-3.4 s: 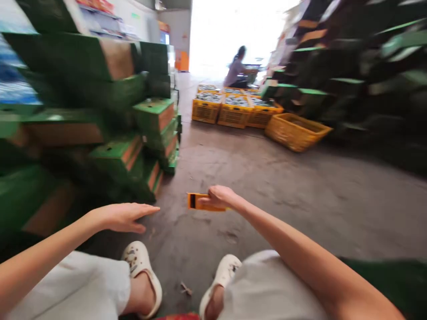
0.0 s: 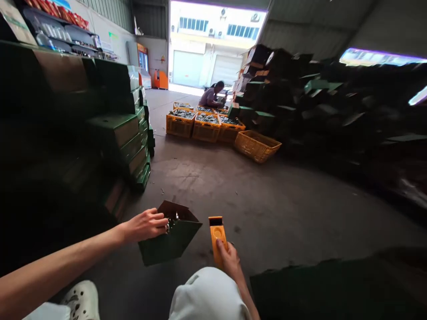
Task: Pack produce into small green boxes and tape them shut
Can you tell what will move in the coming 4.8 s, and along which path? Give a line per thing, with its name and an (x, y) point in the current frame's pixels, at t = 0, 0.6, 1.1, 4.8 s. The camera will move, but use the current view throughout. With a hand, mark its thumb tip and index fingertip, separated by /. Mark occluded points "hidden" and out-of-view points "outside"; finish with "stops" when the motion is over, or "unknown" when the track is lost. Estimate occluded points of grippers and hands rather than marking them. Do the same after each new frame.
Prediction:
yellow tape dispenser: hidden (198, 236) (191, 242) (191, 250)
small green cardboard box: (169, 235) (158, 258) stops
left hand: (162, 229)/(161, 231) (133, 249)/(140, 238) (147, 253)/(141, 233) (157, 256)/(137, 237)

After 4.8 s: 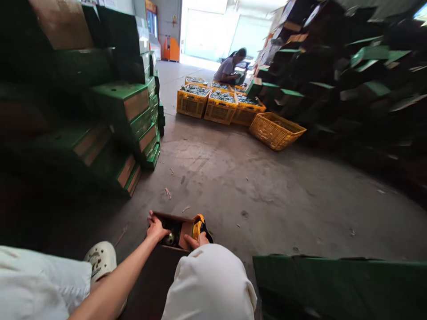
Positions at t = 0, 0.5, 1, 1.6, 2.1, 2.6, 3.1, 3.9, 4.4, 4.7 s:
yellow tape dispenser: (200, 229) (199, 230) (197, 226) (193, 220) (193, 207) (170, 215) (172, 200) (165, 200) (170, 208) (171, 206)
small green cardboard box: (171, 235) (171, 235) (168, 232) (164, 233) (163, 229) stops
left hand: (168, 231)/(150, 212) (171, 229)/(153, 212) (155, 209)/(155, 208) (156, 223)/(146, 215) (156, 224)/(149, 215) (156, 223)/(150, 215) (155, 221)/(151, 214) (149, 220)/(145, 213) stops
right hand: (186, 237)/(195, 235) (186, 234)/(195, 238) (184, 231)/(194, 232) (181, 231)/(190, 228) (186, 235)/(194, 215) (169, 246)/(169, 215) (168, 232)/(170, 202) (161, 200)/(170, 206) (171, 209)/(180, 210) (170, 202)/(173, 209)

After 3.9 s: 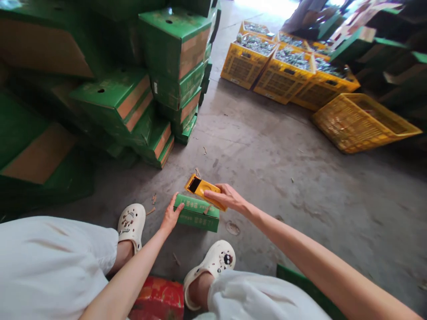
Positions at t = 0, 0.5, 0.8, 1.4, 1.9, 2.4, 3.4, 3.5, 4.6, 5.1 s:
yellow tape dispenser: (206, 192) (207, 200) (212, 201) (192, 212) (191, 210) (191, 210) (195, 211) stops
left hand: (182, 202)/(177, 192) (182, 202)/(177, 192) (182, 202)/(178, 193) (170, 190)/(172, 195) (176, 202)/(176, 202) (178, 202)/(177, 204) (160, 194)/(158, 199) (161, 194)/(159, 199) (173, 204)/(176, 200) (182, 220)/(183, 196)
right hand: (203, 193)/(209, 199) (210, 202)/(218, 205) (215, 200)/(212, 203) (193, 217)/(198, 215) (191, 211)/(199, 213) (188, 210)/(202, 212) (190, 208)/(205, 214) (190, 206)/(204, 213) (188, 208)/(202, 213) (189, 210)/(200, 213)

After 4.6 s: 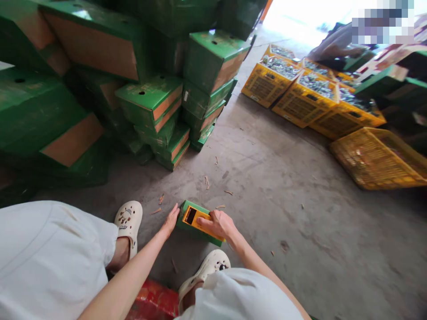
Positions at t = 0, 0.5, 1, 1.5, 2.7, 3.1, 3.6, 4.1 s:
yellow tape dispenser: (202, 223) (204, 223) (222, 235) (219, 234) (238, 243) (260, 256) (237, 239) (242, 242)
left hand: (180, 208)/(182, 205) (188, 227)/(191, 202) (187, 224)/(190, 202) (198, 245)/(205, 210) (208, 242)/(219, 216) (207, 242)/(220, 217) (206, 242)/(221, 217) (193, 236)/(211, 212)
right hand: (197, 216)/(209, 223) (198, 218)/(208, 223) (216, 230)/(227, 236) (215, 231)/(224, 230) (232, 240)/(240, 240) (250, 249)/(261, 258) (231, 236)/(234, 235) (235, 240)/(237, 240)

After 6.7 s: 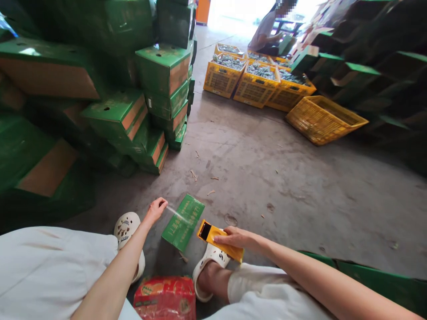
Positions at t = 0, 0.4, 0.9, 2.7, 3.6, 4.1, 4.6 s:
yellow tape dispenser: (219, 240) (217, 239) hidden (204, 218) (228, 234) (218, 222) (205, 216)
small green cardboard box: (183, 222) (183, 222) (182, 220) (185, 214) (185, 209) (185, 208) (186, 205)
left hand: (167, 202)/(167, 205) (172, 207)/(172, 210) (172, 208)/(173, 200) (173, 212)/(169, 208) (174, 209)/(171, 204) (173, 210)/(171, 205) (188, 228)/(182, 204)

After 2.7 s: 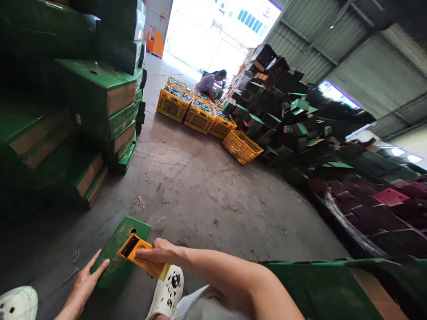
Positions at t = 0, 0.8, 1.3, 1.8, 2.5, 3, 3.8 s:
yellow tape dispenser: (144, 255) (173, 265) (163, 253) (147, 250) (124, 246) (134, 252) (150, 230)
small green cardboard box: (121, 254) (121, 248) (121, 246) (122, 241) (111, 225) (110, 227) (101, 230)
left hand: (104, 255)/(100, 250) (106, 251)/(103, 244) (104, 253)/(102, 245) (125, 273)/(118, 241) (103, 252)/(91, 219) (101, 252)/(92, 218) (83, 238)/(76, 225)
right hand: (133, 256)/(146, 262) (165, 262)/(176, 269) (154, 253)/(163, 252) unknown

